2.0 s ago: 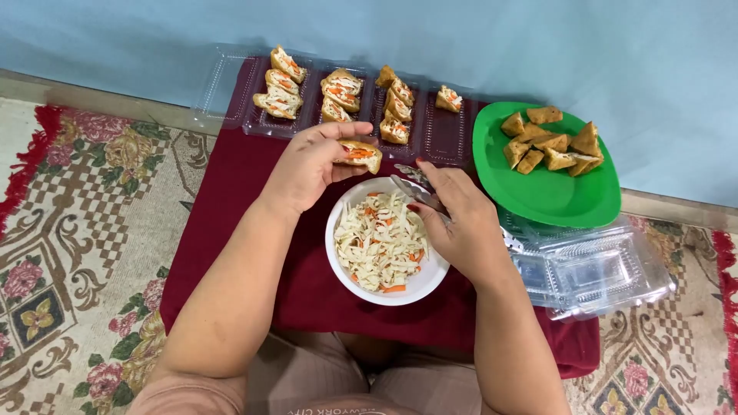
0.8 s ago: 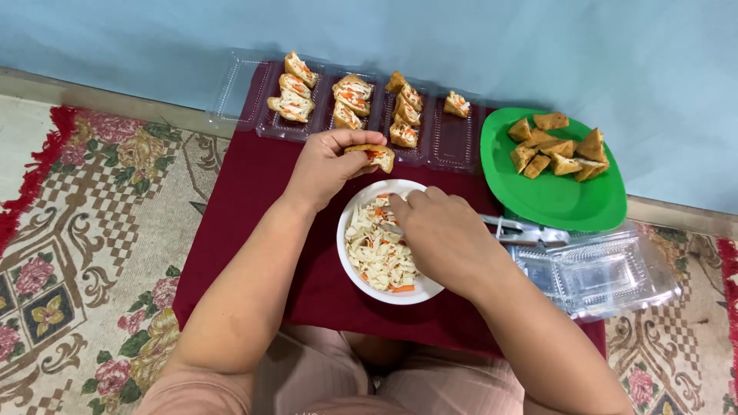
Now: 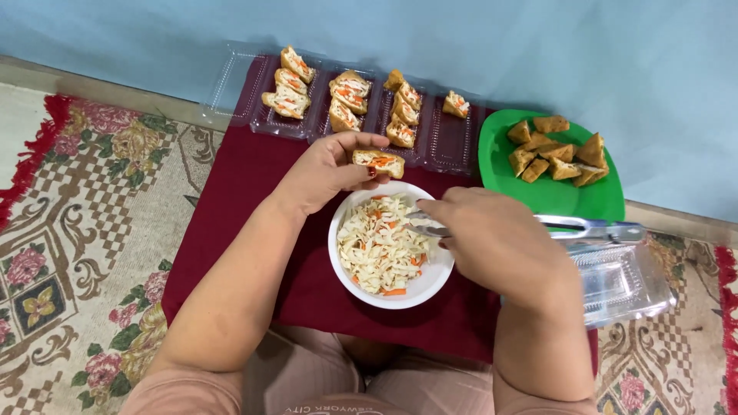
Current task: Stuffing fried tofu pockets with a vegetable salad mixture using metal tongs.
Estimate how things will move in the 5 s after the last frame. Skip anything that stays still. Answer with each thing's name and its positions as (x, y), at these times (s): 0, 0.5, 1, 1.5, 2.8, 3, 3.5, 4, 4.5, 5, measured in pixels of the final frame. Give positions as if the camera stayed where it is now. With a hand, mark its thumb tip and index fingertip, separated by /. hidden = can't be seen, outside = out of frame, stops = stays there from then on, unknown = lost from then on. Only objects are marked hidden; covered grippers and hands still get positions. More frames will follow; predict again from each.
metal tongs: (525, 227) (519, 233) (479, 207) (484, 199) (512, 229) (492, 228) (468, 203) (532, 212) (493, 197) (498, 199)
left hand: (373, 175)/(382, 143) (370, 169)/(376, 144) (368, 168)/(376, 143) (370, 169)/(379, 140) (367, 167)/(375, 153) (374, 163)/(374, 144) (374, 156)/(374, 145) (367, 172)/(379, 143) (367, 173)/(382, 144) (374, 172)/(378, 153)
right hand: (452, 241)/(431, 223) (445, 233)/(424, 211) (411, 222)/(385, 216) (428, 214)/(395, 216) (437, 237)/(408, 201) (431, 238)/(400, 214) (412, 218)/(382, 207) (438, 221)/(416, 180) (432, 184)/(409, 143) (462, 196)/(441, 142)

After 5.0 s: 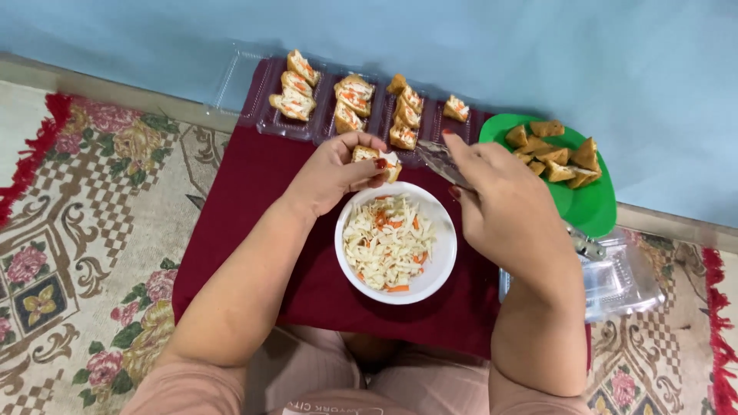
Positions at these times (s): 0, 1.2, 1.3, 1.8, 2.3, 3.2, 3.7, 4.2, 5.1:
metal tongs: (502, 194) (469, 283) (468, 284) (471, 297) (500, 308) (484, 288) (477, 276) (466, 276) (469, 275)
stuffed fried tofu pocket: (378, 161) (373, 211) (373, 215) (381, 244) (393, 255) (369, 238) (369, 229) (370, 242) (370, 245)
left hand: (380, 167)/(383, 149) (371, 226)/(380, 201) (372, 231)/(381, 205) (383, 256)/(393, 234) (389, 272)/(402, 243) (376, 252)/(383, 229) (373, 242)/(381, 218) (369, 263)/(382, 227) (366, 270)/(380, 230)
right hand: (467, 191)/(448, 138) (455, 289)/(456, 237) (456, 293)/(457, 240) (452, 300)/(438, 246) (463, 294)/(430, 259) (456, 283)/(481, 233) (455, 278)/(475, 238) (471, 291)/(448, 245) (470, 292)/(449, 245)

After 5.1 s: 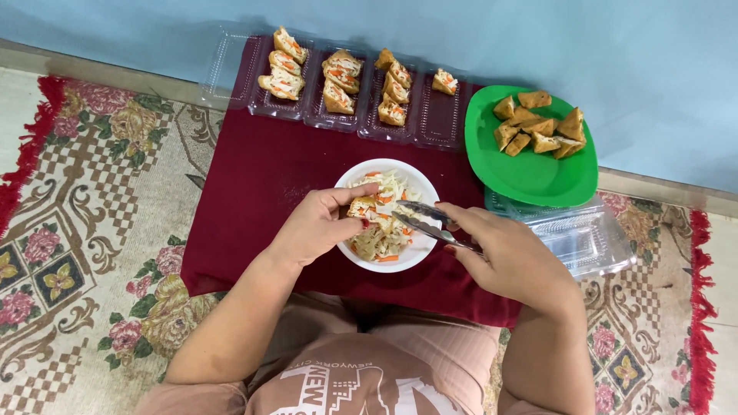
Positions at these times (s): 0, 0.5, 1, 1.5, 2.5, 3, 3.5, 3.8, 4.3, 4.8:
metal tongs: (459, 235) (454, 235) (463, 213) (463, 212) (450, 223) (449, 222) (462, 208) (468, 210) (457, 211) (470, 225)
stuffed fried tofu pocket: (364, 209) (366, 201) (369, 177) (372, 174) (365, 153) (364, 153) (373, 166) (375, 166) (373, 169) (366, 167)
left hand: (361, 233)/(375, 194) (360, 225)/(370, 189) (367, 196)/(374, 167) (369, 185)/(378, 164) (356, 156)/(363, 136) (343, 142)/(360, 132) (364, 184)/(375, 149) (365, 187)/(373, 151) (366, 188)/(371, 154) (369, 172)/(368, 150)
right hand: (460, 251)/(441, 207) (437, 230)/(417, 207) (442, 206)/(410, 185) (442, 202)/(412, 181) (426, 218)/(412, 193) (431, 219)/(407, 194) (452, 218)/(437, 180) (445, 212)/(428, 181) (431, 216)/(419, 176) (460, 234)/(449, 192)

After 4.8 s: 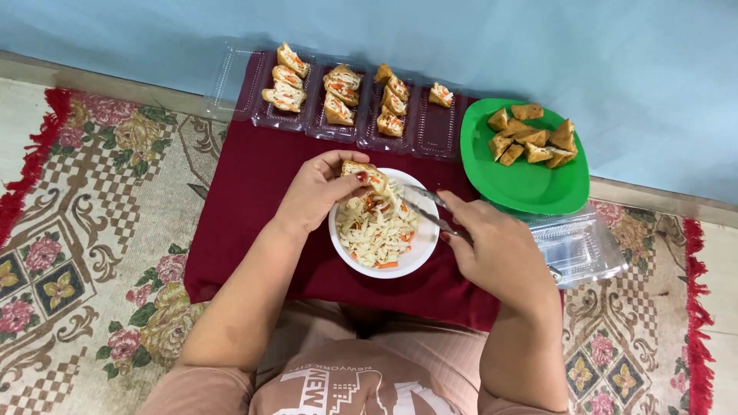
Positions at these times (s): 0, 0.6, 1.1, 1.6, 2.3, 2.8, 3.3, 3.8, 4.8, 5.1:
metal tongs: (464, 229) (480, 247) (479, 241) (474, 222) (460, 219) (468, 241) (455, 245) (452, 212) (432, 193) (432, 189)
stuffed fried tofu pocket: (364, 175) (363, 174) (365, 171) (369, 179) (365, 188) (365, 181) (364, 176) (367, 168) (378, 154) (375, 156)
left hand: (367, 179)/(366, 159) (362, 174)/(360, 157) (360, 173)/(360, 156) (351, 163)/(363, 161) (362, 172)/(373, 172) (363, 183)/(366, 166) (367, 185)/(366, 164) (368, 164)/(366, 154) (371, 152)/(374, 138) (367, 149)/(369, 141)
right hand: (454, 239)/(444, 198) (457, 241)/(443, 213) (457, 236)/(436, 210) (454, 220)/(432, 195) (436, 222)/(416, 189) (457, 250)/(439, 206) (451, 259)/(437, 217) (433, 220)/(453, 180) (427, 194)/(431, 161) (430, 191)/(431, 163)

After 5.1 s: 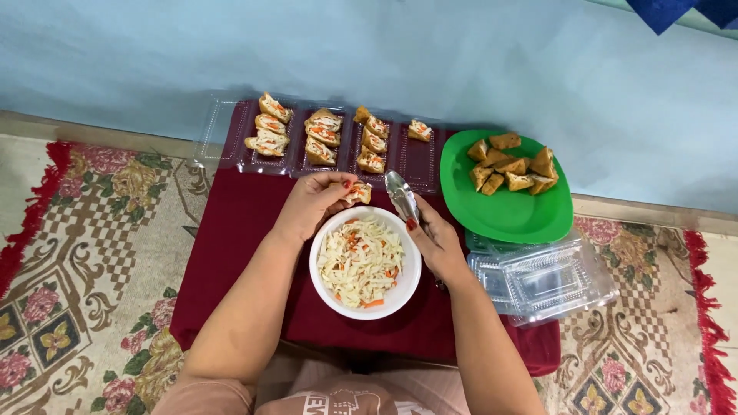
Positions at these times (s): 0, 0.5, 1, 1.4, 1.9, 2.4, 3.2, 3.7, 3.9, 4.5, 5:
stuffed fried tofu pocket: (357, 191) (353, 187) (353, 187) (350, 189) (349, 188) (346, 186) (344, 181) (358, 169) (379, 153) (421, 141) (421, 148)
left hand: (349, 186)/(352, 178) (354, 209)/(354, 178) (352, 197)/(354, 176) (348, 198)/(350, 178) (350, 188)/(349, 177) (347, 186)/(346, 176) (354, 198)/(348, 171) (354, 188)/(357, 156) (368, 170)/(377, 141) (410, 146)/(414, 136) (407, 148)/(415, 139)

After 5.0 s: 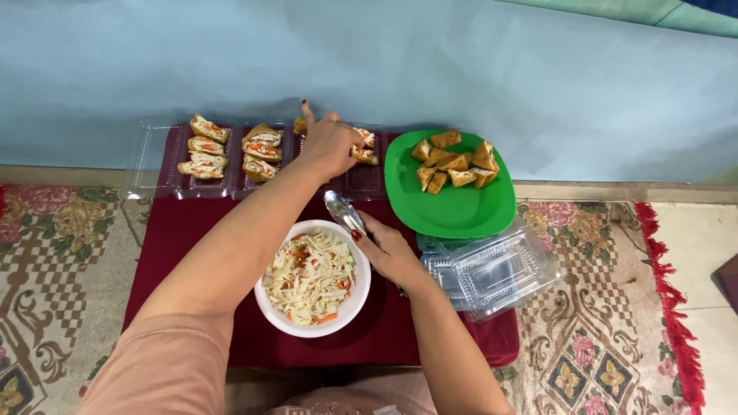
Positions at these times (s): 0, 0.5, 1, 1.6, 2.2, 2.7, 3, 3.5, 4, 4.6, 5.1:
metal tongs: (362, 236) (361, 232) (359, 232) (358, 232) (363, 235) (364, 239) (361, 238) (368, 230) (373, 238) (366, 225) (343, 218)
fried tofu triangle: (422, 150) (422, 150) (422, 150) (422, 150) (419, 150) (424, 130) (267, 136) (247, 197) (267, 206) (283, 212) (280, 207)
left hand: (350, 158)/(357, 147) (349, 142)/(354, 135) (307, 145)/(309, 140) (352, 154)/(354, 143) (406, 159)/(412, 153) (416, 129)/(420, 132) (241, 139)/(239, 124) (237, 197)/(239, 172) (264, 218)/(262, 184) (268, 222)/(278, 191) (269, 216)/(279, 190)
right hand: (356, 232)/(357, 212) (353, 231)/(355, 211) (355, 231)/(355, 209) (353, 232)/(353, 210) (358, 228)/(353, 228) (356, 233)/(354, 220) (356, 238)/(352, 218) (358, 236)/(370, 202) (361, 249)/(337, 213) (353, 226)/(314, 211) (332, 222)/(295, 204)

